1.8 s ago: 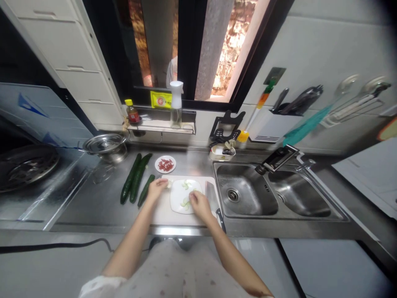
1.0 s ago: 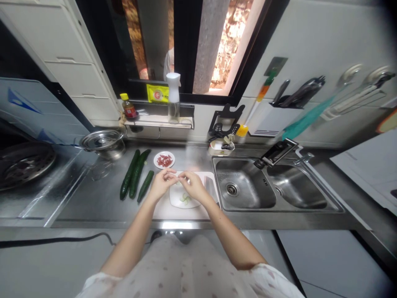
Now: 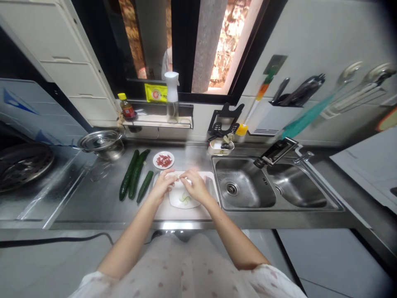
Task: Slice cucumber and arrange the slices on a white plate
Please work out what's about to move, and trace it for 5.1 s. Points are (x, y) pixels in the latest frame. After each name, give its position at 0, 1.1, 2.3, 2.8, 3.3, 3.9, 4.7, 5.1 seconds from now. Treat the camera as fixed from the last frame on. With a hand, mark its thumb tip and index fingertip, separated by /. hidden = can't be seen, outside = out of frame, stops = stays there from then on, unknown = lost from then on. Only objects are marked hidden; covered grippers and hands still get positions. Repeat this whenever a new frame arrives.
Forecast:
thin cucumber slice: (178, 177) (177, 182) (175, 186) stops
left hand: (178, 176)/(175, 170) (177, 178)/(176, 172) (173, 187)/(175, 184) (174, 186)/(175, 185) (174, 186)/(175, 185) (174, 186)/(175, 185) (164, 182)/(162, 180) (164, 182)/(163, 181)
right hand: (182, 178)/(179, 179) (180, 181)/(179, 184) (178, 187)/(178, 188) (178, 190)/(176, 188) (178, 190)/(176, 188) (177, 190)/(176, 189) (191, 191)/(188, 191) (191, 195)/(188, 194)

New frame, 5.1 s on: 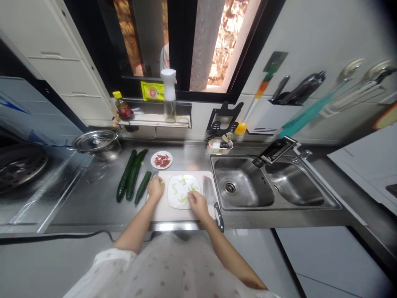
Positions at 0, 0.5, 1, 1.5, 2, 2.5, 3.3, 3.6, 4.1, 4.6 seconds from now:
thin cucumber slice: (160, 180) (170, 180) (176, 180) (179, 179) (178, 180) (178, 180) (177, 182) (177, 183) (174, 186) (174, 188)
left hand: (162, 183)/(161, 181) (172, 180)/(168, 177) (180, 183)/(176, 172) (177, 175)/(181, 181) (178, 177)/(181, 175) (178, 181)/(176, 169) (178, 181)/(174, 169) (176, 181)/(174, 174) (173, 185)/(171, 183) (170, 188)/(170, 188)
right hand: (190, 195)/(187, 195) (189, 190)/(186, 188) (180, 180)/(180, 182) (183, 176)/(183, 178) (181, 179)/(181, 182) (181, 180)/(182, 182) (179, 181)/(180, 184) (180, 179)/(181, 181) (180, 182)/(178, 183) (178, 185)/(176, 186)

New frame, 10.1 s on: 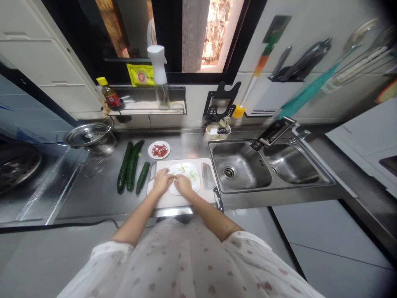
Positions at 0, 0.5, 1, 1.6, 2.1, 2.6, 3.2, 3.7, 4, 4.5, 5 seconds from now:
small red chili piece: hidden hidden hidden hidden hidden hidden (166, 148) (167, 156) (168, 163) (179, 166) (186, 166)
left hand: (172, 178)/(174, 176) (172, 181)/(175, 178) (170, 180)/(175, 178) (163, 179)/(165, 175) (166, 181)/(167, 179) (162, 183)/(163, 181) (156, 184)/(158, 182) (157, 171)/(158, 170) (165, 164)/(166, 165) (176, 165)/(177, 167) (177, 165)/(177, 165)
right hand: (176, 180)/(174, 178) (177, 180)/(177, 179) (177, 180)/(176, 180) (195, 169)/(192, 169) (177, 153)/(176, 153) (166, 148)/(166, 148) (165, 148)/(164, 149) unknown

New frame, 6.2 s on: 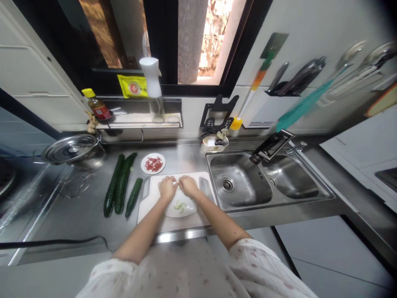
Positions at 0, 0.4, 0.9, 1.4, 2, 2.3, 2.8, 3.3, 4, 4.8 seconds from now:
left hand: (177, 182)/(175, 182) (176, 181)/(174, 182) (177, 182)/(175, 182) (175, 182)/(174, 182) (168, 182)/(167, 182) (150, 169)/(149, 169) (149, 161)/(145, 165) (150, 163)/(148, 164) (156, 160)/(156, 160) unknown
right hand: (180, 182)/(181, 184) (181, 182)/(181, 182) (180, 182)/(181, 183) (182, 181)/(182, 181) (185, 192)/(183, 194) (193, 195)/(191, 197) (194, 194)/(192, 197) (194, 195)/(192, 198) (192, 195)/(190, 197) (180, 184)/(179, 186)

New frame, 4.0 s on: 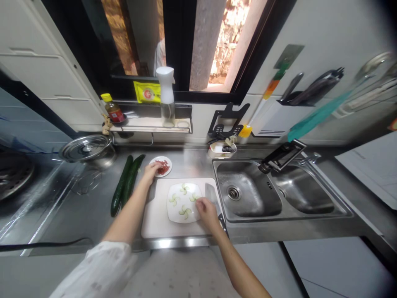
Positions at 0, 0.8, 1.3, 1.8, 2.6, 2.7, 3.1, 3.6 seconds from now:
small red chili piece: hidden hidden (158, 167) (179, 179) (185, 190) (187, 191) (195, 191) (195, 199)
right hand: (198, 202)/(196, 204) (187, 190)/(185, 192) (189, 190)/(187, 192) (187, 178)/(184, 177) (188, 192)/(188, 194) (189, 191)/(188, 193) (196, 190)/(195, 191) (197, 196)/(196, 198)

